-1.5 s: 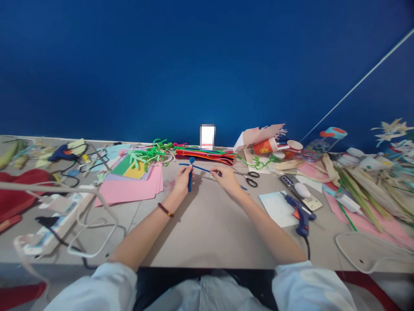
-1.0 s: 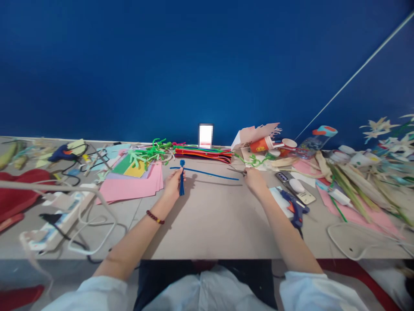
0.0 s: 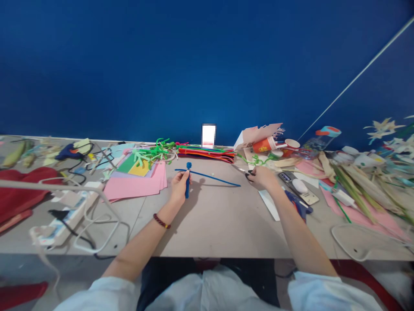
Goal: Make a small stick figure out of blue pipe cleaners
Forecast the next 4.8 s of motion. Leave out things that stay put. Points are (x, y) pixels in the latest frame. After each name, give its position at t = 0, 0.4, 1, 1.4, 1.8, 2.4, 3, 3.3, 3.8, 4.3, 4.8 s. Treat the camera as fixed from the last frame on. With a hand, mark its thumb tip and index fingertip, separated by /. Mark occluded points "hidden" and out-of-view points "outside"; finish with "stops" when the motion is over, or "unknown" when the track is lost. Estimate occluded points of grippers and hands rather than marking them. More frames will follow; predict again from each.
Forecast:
blue pipe cleaner stick figure: (188, 175) (185, 174) (192, 177) (202, 184) stops
black-handled scissors: (248, 175) (252, 172) (206, 197) (209, 194) (211, 194) (213, 195) stops
left hand: (190, 171)/(188, 175) (186, 168)/(185, 173) (191, 170)/(192, 177) (202, 178)/(200, 185) (201, 178)/(199, 184) (201, 178)/(200, 185) stops
right hand: (251, 177)/(253, 176) (250, 173)/(250, 181) (205, 197)/(203, 205) (207, 195)/(206, 203) (209, 194)/(209, 202) (209, 195)/(211, 202) (210, 194)/(211, 202) (210, 194)/(213, 202) (208, 196)/(215, 203) stops

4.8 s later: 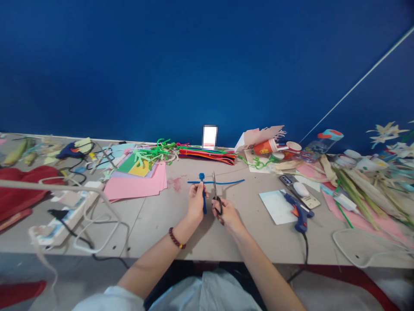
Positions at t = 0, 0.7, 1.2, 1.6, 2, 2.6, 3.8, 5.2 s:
black-handled scissors: (217, 198) (217, 196) (218, 196) (217, 197) (218, 197) (217, 197) (225, 198) (222, 207)
right hand: (210, 198)/(214, 207) (214, 195)/(214, 206) (215, 194)/(215, 205) (215, 195)/(214, 206) (213, 196)/(215, 205) (214, 196)/(216, 207) (227, 204)/(229, 205) (220, 187)/(217, 187)

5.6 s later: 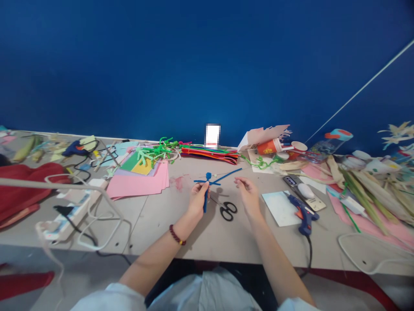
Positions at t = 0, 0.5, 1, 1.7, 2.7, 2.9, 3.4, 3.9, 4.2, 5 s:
blue pipe cleaner stick figure: (208, 187) (207, 186) (219, 194) (217, 193) (213, 189) stops
blue hot glue gun with orange trigger: (304, 212) (304, 212) (304, 212) (304, 212) (304, 212) (304, 212) (304, 212) (304, 212) (303, 210) (319, 204)
left hand: (210, 181)/(207, 187) (209, 181)/(207, 186) (223, 191)/(222, 190) (222, 191)/(220, 194) (215, 185)/(214, 188) (216, 185)/(213, 187) (215, 185)/(214, 187) (213, 184)/(210, 186) (214, 186)/(212, 188) (214, 187)/(213, 189)
right hand: (239, 180)/(236, 179) (240, 186)/(236, 184) (242, 184)/(238, 173) (244, 177)/(232, 176) (222, 189)/(219, 189) (223, 189)/(220, 189) (222, 190)/(220, 189) (294, 215)/(296, 217) (298, 218)/(309, 229) (310, 220)/(307, 218)

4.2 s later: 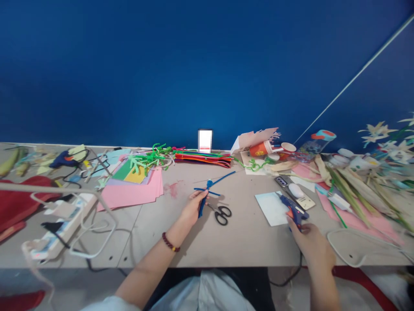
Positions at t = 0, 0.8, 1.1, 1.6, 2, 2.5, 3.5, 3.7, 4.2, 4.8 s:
blue hot glue gun with orange trigger: (294, 210) (307, 204) (277, 196) (255, 190) (247, 191) (232, 200) stops
right hand: (289, 218)/(300, 228) (300, 220)/(297, 218) (275, 209)/(271, 205) (252, 203)/(249, 198) (248, 197)/(240, 191) (227, 205)/(224, 206) (224, 205)/(224, 210) (225, 205)/(223, 209) (225, 207)/(224, 216) (226, 208)/(227, 218)

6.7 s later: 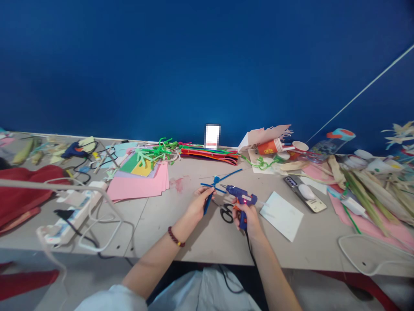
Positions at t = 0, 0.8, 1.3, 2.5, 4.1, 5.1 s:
blue hot glue gun with orange trigger: (242, 197) (239, 198) (242, 198) hidden (302, 221) (302, 221)

